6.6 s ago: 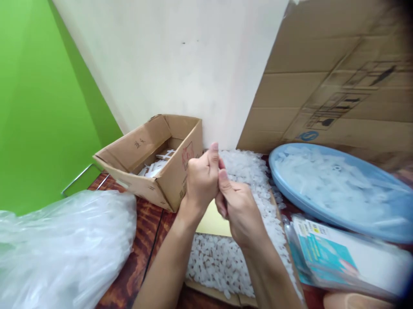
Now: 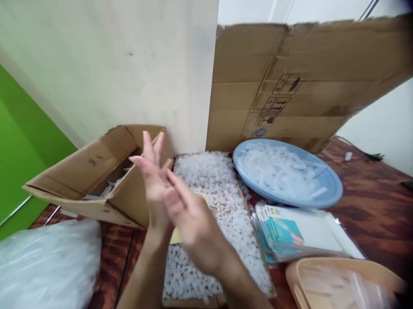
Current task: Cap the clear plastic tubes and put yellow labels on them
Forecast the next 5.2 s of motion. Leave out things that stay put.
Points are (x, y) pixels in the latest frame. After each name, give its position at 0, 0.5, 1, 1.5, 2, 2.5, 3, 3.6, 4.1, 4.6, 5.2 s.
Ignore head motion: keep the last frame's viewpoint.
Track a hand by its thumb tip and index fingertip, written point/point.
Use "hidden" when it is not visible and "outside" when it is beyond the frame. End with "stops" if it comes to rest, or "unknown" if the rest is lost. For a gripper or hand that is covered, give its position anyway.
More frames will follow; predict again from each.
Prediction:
yellow label sheet: (179, 230) (179, 230) (179, 230) (188, 201) (196, 181) (205, 175) (208, 176) (209, 181) (210, 184) (212, 185) (211, 189)
clear plastic tube: (269, 189) (265, 181) (249, 175) (237, 179) (227, 182) (229, 180) (232, 181) (233, 182) (233, 182) (235, 182) (231, 183)
left hand: (118, 155)/(138, 128) (186, 158)/(172, 145) (199, 172)/(200, 186) (201, 187)/(202, 178) (185, 160)/(189, 158) (206, 173)/(214, 168) (209, 174)/(213, 173) (208, 175)/(211, 175) (208, 174)/(212, 174) (207, 174)/(210, 176) (206, 176)/(207, 177)
right hand: (171, 185)/(171, 162) (231, 165)/(230, 162) (227, 168)/(231, 159) (209, 175)/(209, 179) (205, 179)/(205, 186) (208, 174)/(205, 177) (212, 174)/(210, 181) (212, 176)/(213, 185) (212, 177)/(216, 187) (213, 177)/(216, 187) (209, 179)/(211, 187)

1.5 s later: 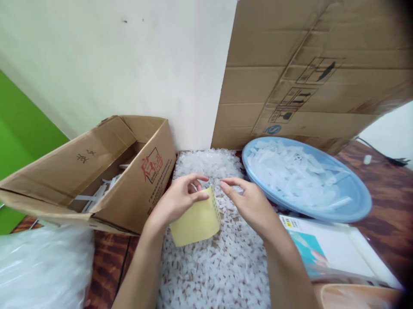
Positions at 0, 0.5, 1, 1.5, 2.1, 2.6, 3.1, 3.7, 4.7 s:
yellow label sheet: (196, 220) (207, 201) (217, 191) (221, 190) (222, 195) (222, 197) (224, 197) (221, 200) (204, 228)
clear plastic tube: (258, 191) (243, 193) (247, 191) (251, 193) (253, 195) (254, 196) (256, 196) (251, 197) (233, 193)
left hand: (208, 194)/(210, 183) (191, 163)/(196, 160) (218, 181)/(229, 176) (222, 183)/(228, 182) (221, 184)/(226, 185) (221, 183)/(228, 185) (220, 184)/(224, 188) (218, 185)/(220, 188) (222, 187)/(225, 190)
right hand: (219, 182)/(217, 184) (216, 188)/(214, 194) (220, 183)/(215, 185) (224, 182)/(222, 191) (225, 186)/(227, 197) (226, 186)/(230, 200) (226, 187)/(231, 200) (222, 190)/(223, 199) (217, 189)/(206, 188)

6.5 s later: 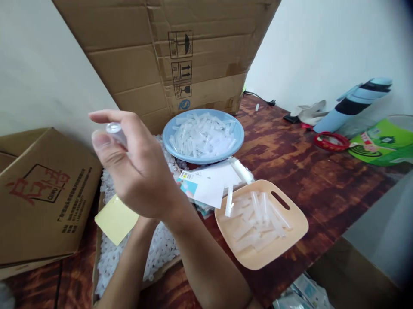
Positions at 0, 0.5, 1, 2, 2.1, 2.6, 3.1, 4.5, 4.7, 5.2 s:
yellow label sheet: (117, 219) (117, 219) (117, 219) (123, 215) (118, 218) (120, 223) (115, 219) (105, 226) stops
clear plastic tube: hidden hidden hidden hidden (186, 136) (145, 168) (152, 164) (111, 172) (111, 171) (115, 160)
right hand: (95, 136)/(83, 121) (217, 176)/(221, 172) (201, 130)/(206, 142) (185, 138)/(188, 139) (179, 137)/(183, 138) (137, 154)/(145, 162) (143, 158)/(153, 163) (110, 175)/(106, 170) (108, 172)/(102, 166) (116, 155)/(128, 149)

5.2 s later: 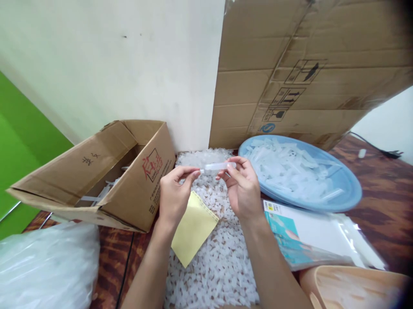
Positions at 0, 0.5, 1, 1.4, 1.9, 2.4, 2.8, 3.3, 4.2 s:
clear plastic tube: (219, 167) (211, 172) (210, 179) (215, 181) (221, 180) (233, 180) (220, 182) (220, 184) (214, 175)
small white plastic cap: (202, 172) (202, 174) (204, 178) (210, 180) (215, 181) hidden hidden hidden hidden
small white plastic cap: hidden hidden hidden hidden hidden hidden (213, 184) (214, 182) (207, 175)
left hand: (199, 171)/(200, 171) (199, 171)/(201, 174) (202, 174)/(204, 178) (206, 178)/(210, 181) (219, 183)/(215, 180) (221, 196)/(223, 188) (217, 187)/(218, 182) (217, 185)/(218, 179) (211, 177)/(208, 171)
right hand: (227, 164)/(232, 161) (209, 172)/(211, 170) (214, 175)/(213, 178) (213, 170)/(215, 177) (224, 165)/(224, 170) (234, 166)/(233, 170) (220, 173)/(220, 174) (219, 166)/(217, 171) (216, 172)/(217, 165)

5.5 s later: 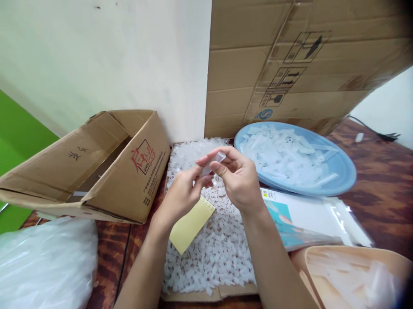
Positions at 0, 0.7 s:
clear plastic tube: (213, 164) (225, 163)
small white plastic cap: (204, 173) (220, 177)
left hand: (210, 175)/(213, 180) (189, 198)/(193, 185)
right hand: (208, 160)/(209, 156) (234, 144)/(222, 147)

